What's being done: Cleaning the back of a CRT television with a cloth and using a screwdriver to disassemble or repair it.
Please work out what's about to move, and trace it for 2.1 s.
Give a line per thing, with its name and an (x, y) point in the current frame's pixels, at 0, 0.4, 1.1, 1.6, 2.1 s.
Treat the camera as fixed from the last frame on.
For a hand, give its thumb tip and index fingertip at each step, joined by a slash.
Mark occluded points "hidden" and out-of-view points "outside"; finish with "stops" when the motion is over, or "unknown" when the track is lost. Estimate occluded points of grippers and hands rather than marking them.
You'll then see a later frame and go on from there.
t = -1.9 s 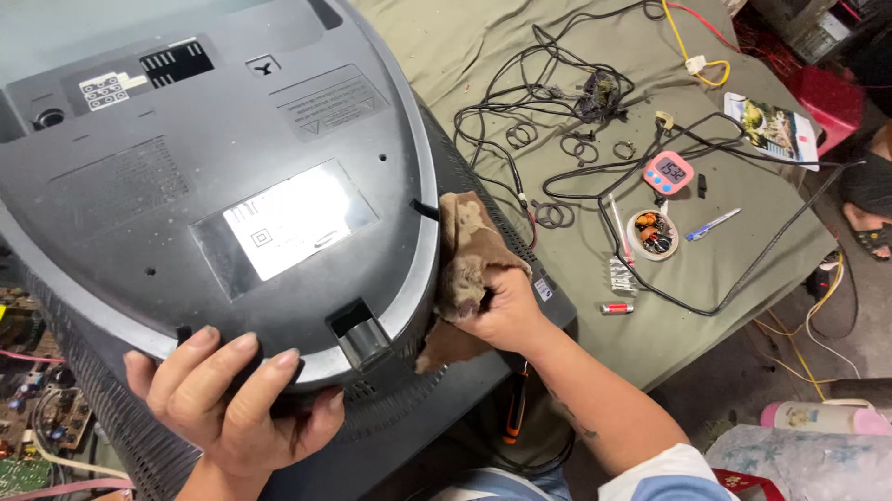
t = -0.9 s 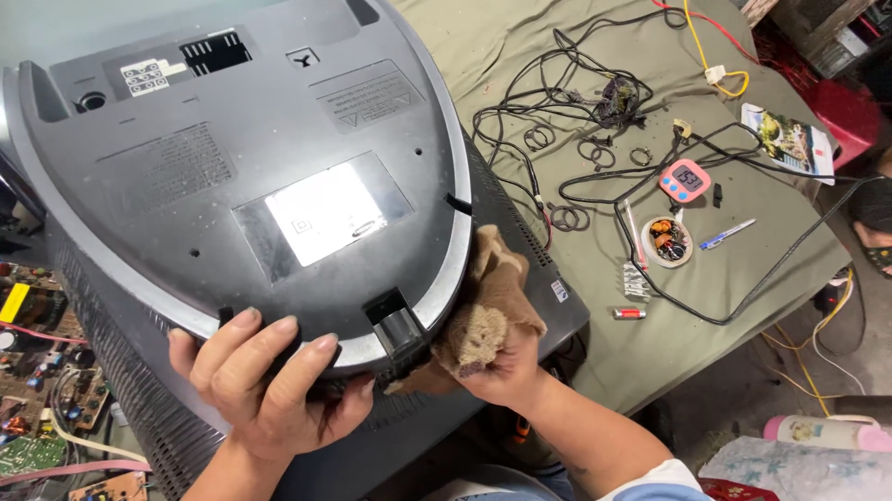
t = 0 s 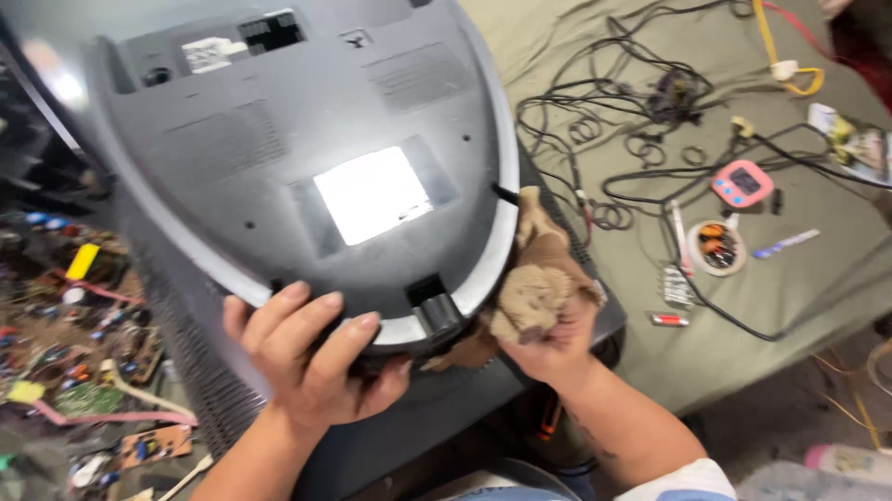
brown cleaning cloth: (537, 285) (524, 298) (528, 292) (509, 194) (516, 245)
right hand: (493, 317)/(507, 304) (478, 314)/(521, 242) (490, 314)/(517, 288) (487, 259)/(524, 201) (473, 301)/(475, 260)

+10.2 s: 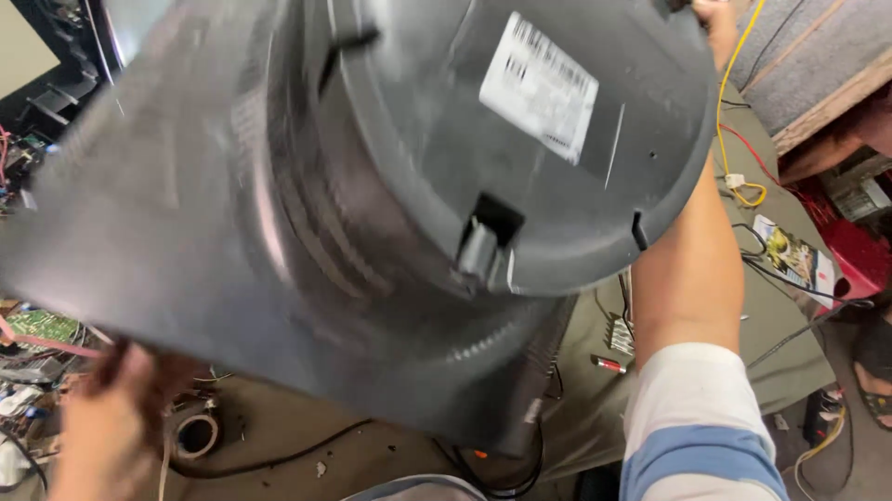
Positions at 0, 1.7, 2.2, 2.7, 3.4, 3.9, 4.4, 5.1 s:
dark gray CRT television back cover: (404, 181) (390, 206) (396, 225) (385, 228) (380, 222) stops
brown cleaning cloth: hidden (607, 246) (471, 347) (501, 325) (504, 313) (505, 318) (506, 317) (504, 311)
left hand: (145, 344)/(152, 323) (249, 300)/(195, 270) (365, 353)/(342, 300) (394, 346)/(373, 305) (401, 352)/(374, 307) stops
right hand: outside/(701, 3) (629, 250)/(641, 241) (412, 383)/(439, 331) (444, 338)/(463, 371) (450, 328)/(483, 305) (448, 333)/(460, 319) (450, 334)/(484, 321) (444, 331)/(484, 311)

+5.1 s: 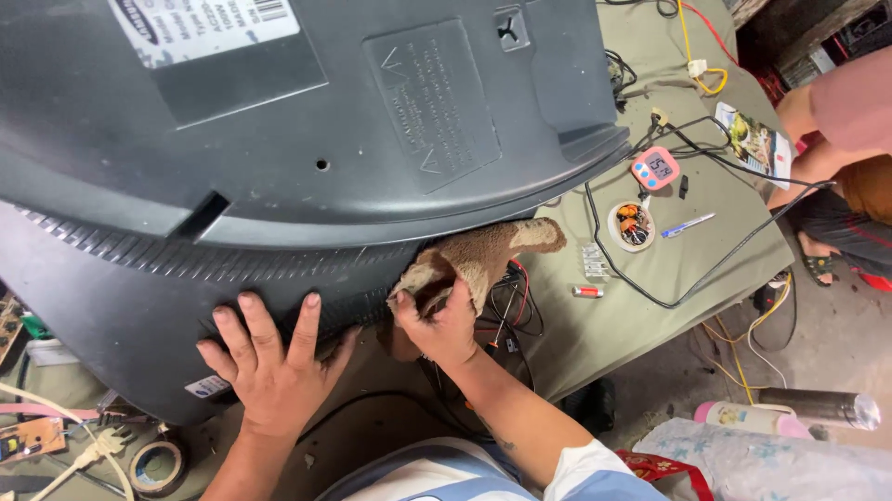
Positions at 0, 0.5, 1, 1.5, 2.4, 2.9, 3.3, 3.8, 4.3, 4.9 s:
dark gray CRT television back cover: (293, 181) (288, 182) (291, 182) (296, 181) (295, 184) (301, 188) (305, 189) (303, 193) (306, 189) (310, 188)
brown cleaning cloth: (467, 262) (468, 263) (470, 261) (470, 264) (468, 269) (455, 280) (465, 274) stops
right hand: (404, 296)/(445, 266) (405, 297)/(447, 271) (405, 294)/(462, 260) (407, 298)/(449, 270) (405, 285)/(440, 248) (432, 296)/(422, 300) (404, 305)/(438, 291) (401, 299)/(447, 271) (402, 302)/(449, 288) (395, 297)/(445, 271)

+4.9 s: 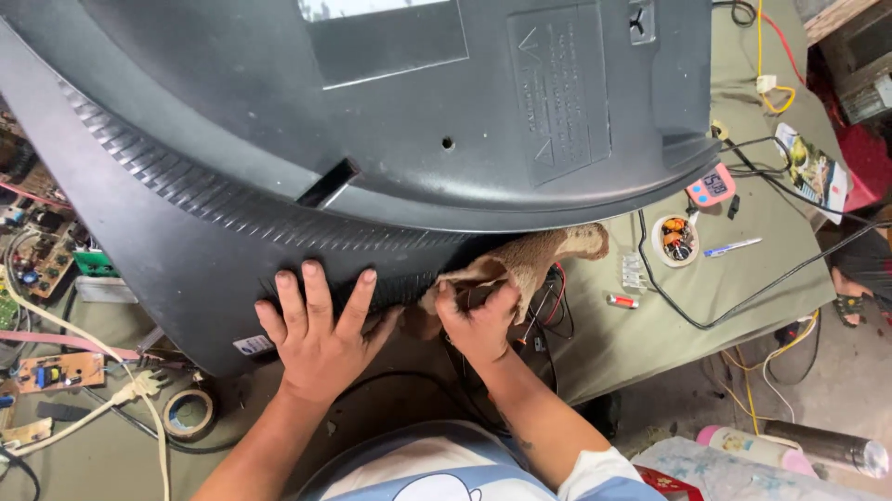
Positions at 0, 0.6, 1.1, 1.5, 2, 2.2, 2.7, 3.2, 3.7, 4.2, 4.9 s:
dark gray CRT television back cover: (376, 160) (367, 172) (363, 177) (376, 166) (386, 161) (389, 162) (385, 162) (372, 166) (371, 168) (381, 164) (387, 155)
brown cleaning cloth: (513, 266) (509, 263) (510, 259) (510, 263) (476, 286) (480, 282) (477, 273) (483, 266) (475, 266) (470, 263) (472, 259)
right hand: (436, 280)/(491, 260) (440, 278)/(496, 259) (441, 281)/(488, 269) (429, 294)/(498, 275) (429, 321)/(434, 307) (445, 285)/(456, 264) (407, 281)/(432, 294) (435, 291)/(481, 261) (431, 292)/(457, 271) (428, 284)/(486, 245) (421, 281)/(475, 244)

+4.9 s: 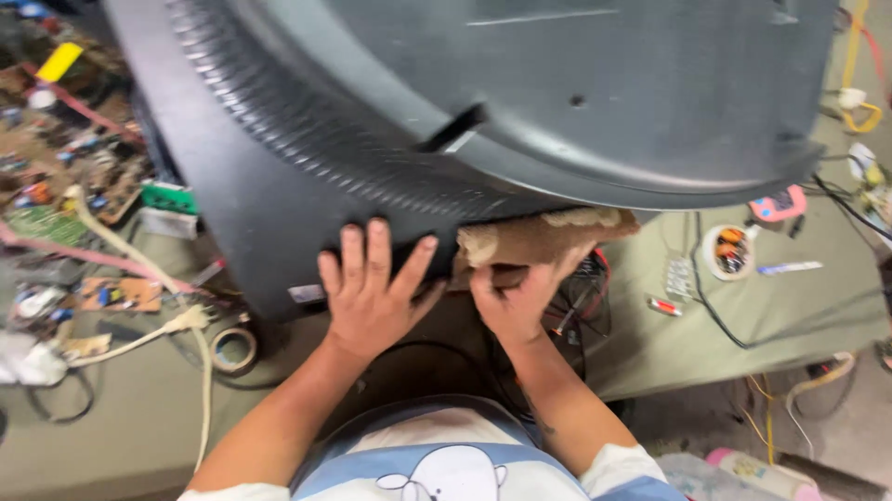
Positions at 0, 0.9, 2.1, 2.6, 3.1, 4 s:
dark gray CRT television back cover: (460, 122) (470, 121) (448, 125) (441, 121) (439, 118) (436, 133)
brown cleaning cloth: (534, 239) (519, 259) (507, 248) (499, 255) (490, 263) (580, 239)
right hand: (476, 256)/(543, 224) (472, 274)/(497, 253) (443, 288)/(478, 235) (435, 300)/(472, 238) (432, 304)/(461, 248) (585, 218)/(639, 216)

